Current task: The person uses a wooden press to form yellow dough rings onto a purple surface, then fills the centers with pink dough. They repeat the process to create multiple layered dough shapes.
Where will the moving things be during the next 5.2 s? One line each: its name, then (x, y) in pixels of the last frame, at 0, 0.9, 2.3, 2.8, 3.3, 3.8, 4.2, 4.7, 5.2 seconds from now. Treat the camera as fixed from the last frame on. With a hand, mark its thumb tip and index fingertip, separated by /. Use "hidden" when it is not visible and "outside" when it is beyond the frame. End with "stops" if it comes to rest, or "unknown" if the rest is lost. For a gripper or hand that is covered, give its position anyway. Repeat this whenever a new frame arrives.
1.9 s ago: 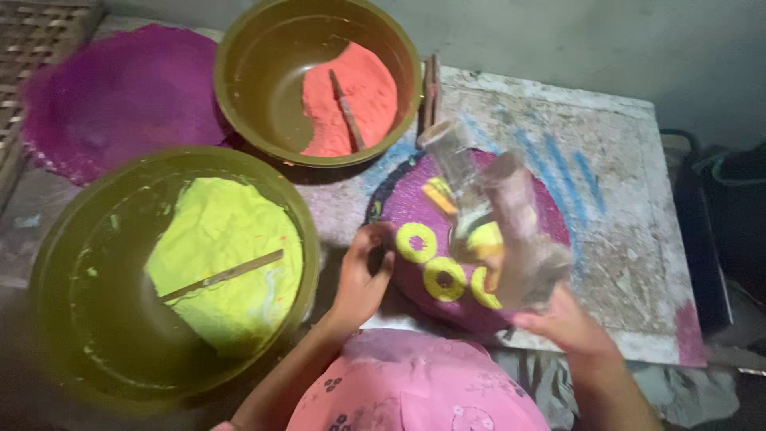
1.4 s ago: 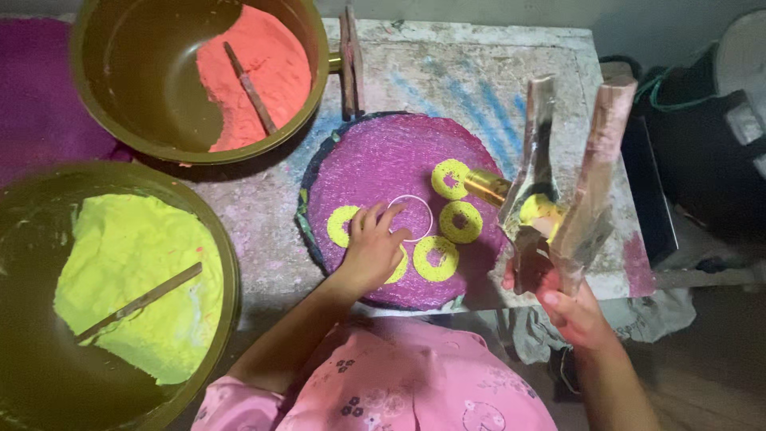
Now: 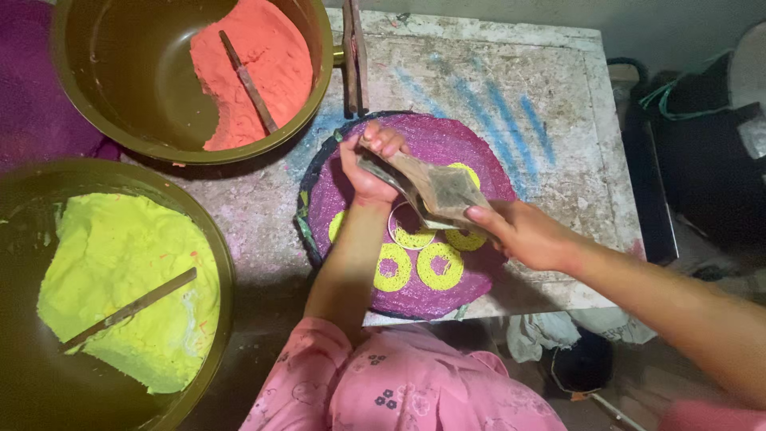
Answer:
grey-brown wooden dough press with brass nozzle: (440, 195) (523, 169) (543, 205) (473, 207) (365, 196) (374, 195) (349, 195) (458, 163) (557, 227)
thin white ring mold: (412, 224) (412, 224) (344, 204) (352, 228) (352, 228) (352, 228) (352, 228) (352, 228) (365, 203)
left hand: (353, 133)/(368, 137) (424, 206)/(414, 164) (343, 230)/(344, 221) (360, 241)/(347, 204) (240, 143)/(271, 156) (264, 152)/(289, 168) (226, 143)/(257, 161) (355, 217)/(337, 160) (366, 234)/(356, 165)
right hand: (471, 209)/(484, 235) (569, 201)/(552, 233) (578, 258)/(518, 241) (525, 242)/(470, 235) (405, 194)/(422, 227) (401, 200)/(423, 211) (377, 203)/(395, 212) (504, 185)/(501, 214) (582, 273)/(527, 271)

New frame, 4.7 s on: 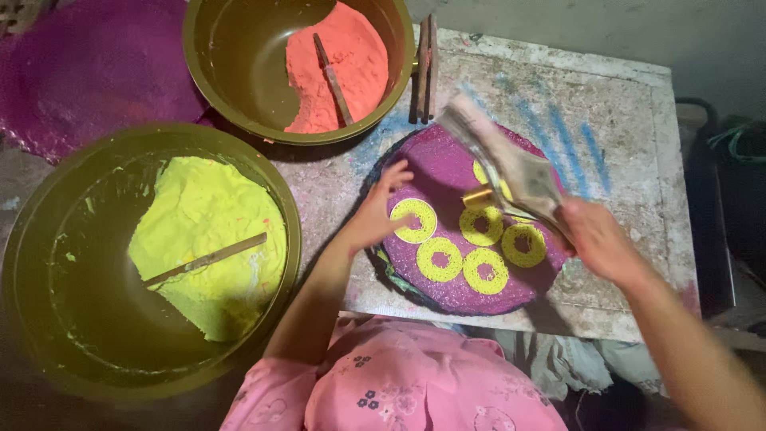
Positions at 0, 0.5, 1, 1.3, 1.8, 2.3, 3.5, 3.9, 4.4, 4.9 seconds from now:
grey-brown wooden dough press with brass nozzle: (521, 177) (613, 253) (565, 241) (412, 332) (214, 390) (92, 283) (13, 311) (51, 298) (122, 282) (61, 275)
thin white ring mold: (413, 220) (425, 203) (434, 190) (439, 183) stops
flat wooden spatula stick: (206, 260) (206, 260) (206, 260) (206, 260) (206, 260) hidden (206, 275) (172, 239) (158, 262) (101, 248)
left hand: (416, 214)/(405, 160) (420, 233)/(421, 168) (479, 251)/(510, 177) (401, 371)/(432, 317) (191, 405)/(192, 373) (123, 308)/(159, 294) (48, 299)/outside (80, 283)/(12, 259) (156, 280)/(130, 252) (92, 268)/(39, 237)
right hand: (565, 203)/(557, 232) (636, 300)/(575, 293) (567, 306)/(563, 299) (468, 352)/(463, 284) (309, 351)/(332, 320) (99, 179)/(5, 164) (224, 269)/(220, 278) (177, 221)/(176, 232) (176, 262)/(152, 255) (101, 266)/(65, 257)

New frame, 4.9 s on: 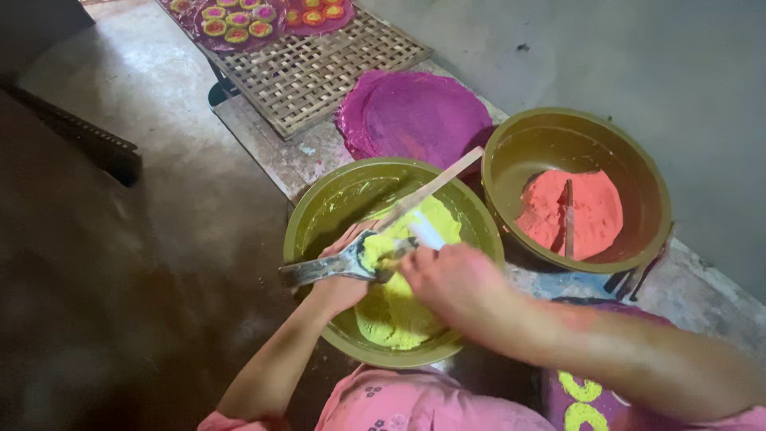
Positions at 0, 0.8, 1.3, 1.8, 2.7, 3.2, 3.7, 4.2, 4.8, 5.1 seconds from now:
grey-brown wooden dough press with brass nozzle: (369, 251) (321, 221) (341, 219) (342, 221) (438, 353) outside outside (684, 405) (688, 393) (689, 424)
flat wooden spatula stick: (401, 254) (391, 222) (400, 225) (402, 254) (422, 289) stops
left hand: (382, 260)/(381, 225) (341, 230)/(330, 206) (355, 234)/(334, 191) (367, 246)/(371, 224) (449, 383)/(452, 341) (638, 414)/(633, 355) (668, 322)/(690, 332) (624, 288)/(637, 298) (652, 282)/(659, 293) (643, 311)/(667, 328)
right hand: (431, 277)/(416, 257) (438, 255)/(424, 230) (420, 256)/(411, 228) (421, 261)/(431, 205) (467, 385)/(463, 348) outside outside outside (716, 429)/outside outside

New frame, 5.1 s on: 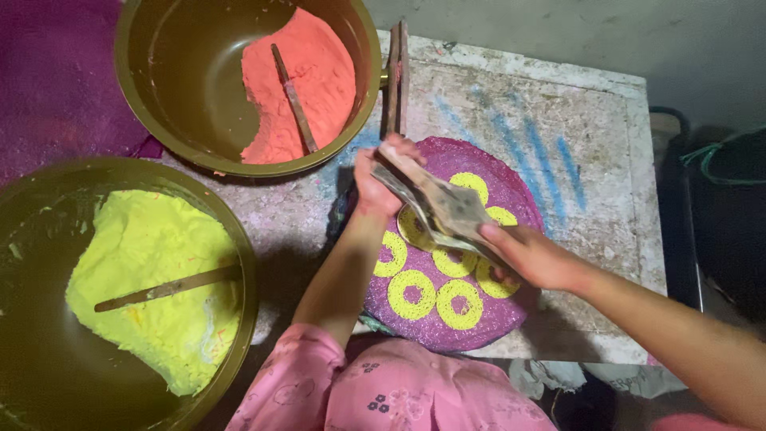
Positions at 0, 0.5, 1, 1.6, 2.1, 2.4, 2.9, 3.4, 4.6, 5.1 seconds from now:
grey-brown wooden dough press with brass nozzle: (452, 213) (596, 271) (632, 325) (587, 265) (569, 274) (564, 269) (551, 269) (549, 264) (418, 266) (378, 242)
thin white ring mold: (418, 229) (424, 222) (421, 172) (421, 172) (378, 236) (373, 251) (373, 251) (365, 256) stops
left hand: (375, 138)/(399, 140) (424, 251)/(431, 186) (406, 164)/(388, 136) (346, 277)/(322, 241) (375, 260)/(358, 202) (383, 263)/(359, 200) (370, 268)/(365, 232) (372, 274)/(344, 212) (289, 177)/(333, 179) (253, 185)/(287, 200)
right hand: (487, 228)/(484, 262) (640, 325)/(567, 295) (661, 392)/(585, 342) (617, 324)/(543, 287) (603, 329)/(535, 293) (595, 325)/(525, 292) (583, 322)/(518, 283) (579, 320)/(517, 287) (459, 253)/(449, 289) (411, 246)/(440, 270)

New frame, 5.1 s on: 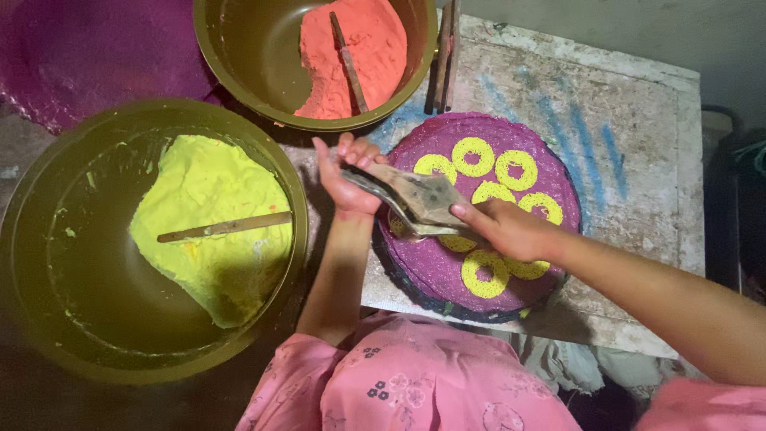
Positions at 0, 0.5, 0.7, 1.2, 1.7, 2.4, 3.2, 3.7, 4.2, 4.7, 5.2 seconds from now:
grey-brown wooden dough press with brass nozzle: (425, 201) (420, 188) (420, 200) (640, 213) (612, 238) stops
pink-stained wooden dough press with brass nozzle: (446, 56) (446, 56) (446, 56) (446, 56) (446, 56) (447, 41) (448, 198) (431, 186) (433, 180) (451, 169) (382, 271)
thin white ring mold: (407, 220) (407, 220) (407, 220) (414, 218) (348, 256) (333, 250) stops
left hand: (312, 137)/(341, 154) (302, 114)/(334, 140) (311, 133)/(339, 156) (422, 247)/(401, 184) (369, 275)/(333, 234) (356, 285)/(347, 257) (376, 109)/(395, 91) (360, 115)/(370, 144) (365, 116)/(378, 137) (408, 193)/(388, 164) (395, 290)/(394, 251)
right hand: (458, 208)/(480, 237) (450, 199)/(454, 206) (452, 209)/(461, 227) (662, 257)/(604, 254) (602, 261)/(638, 272) (415, 69)/(441, 73) (501, 213)/(481, 226) (464, 202)/(467, 212) (468, 194)/(469, 206) (488, 191)/(481, 207) (442, 309)/(458, 268)

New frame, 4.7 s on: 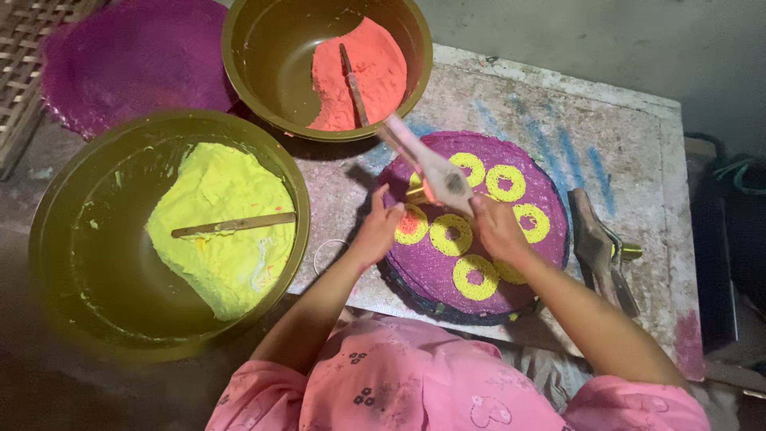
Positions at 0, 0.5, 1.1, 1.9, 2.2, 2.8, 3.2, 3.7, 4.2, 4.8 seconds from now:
pink-stained wooden dough press with brass nozzle: (445, 182) (372, 260) (313, 298) (252, 163) (256, 156) (211, 44) (242, 56) (239, 54) (240, 78) (239, 77)
narrow pink-stained spatula knife: (353, 85) (353, 85) (353, 85) (353, 85) (353, 85) (352, 62) (349, 68) (344, 78) (337, 89) (310, 76)
left hand: (404, 200)/(387, 176) (383, 268)/(384, 234) (206, 274)/(233, 278) (265, 210)/(272, 207) (269, 205)/(269, 205) (242, 53)/(242, 53) (267, 62)/(270, 66) (262, 52)/(267, 58) (251, 63)/(271, 48) (264, 88)/(245, 61)
right hand: (477, 199)/(473, 215) (426, 289)/(443, 255) (357, 297)/(376, 274) (338, 155)/(290, 133) (342, 146)/(289, 128) (346, 76)/(352, 69) (341, 76)/(345, 82) (342, 129)/(347, 122) (344, 69)/(337, 75) (342, 91)/(338, 71)

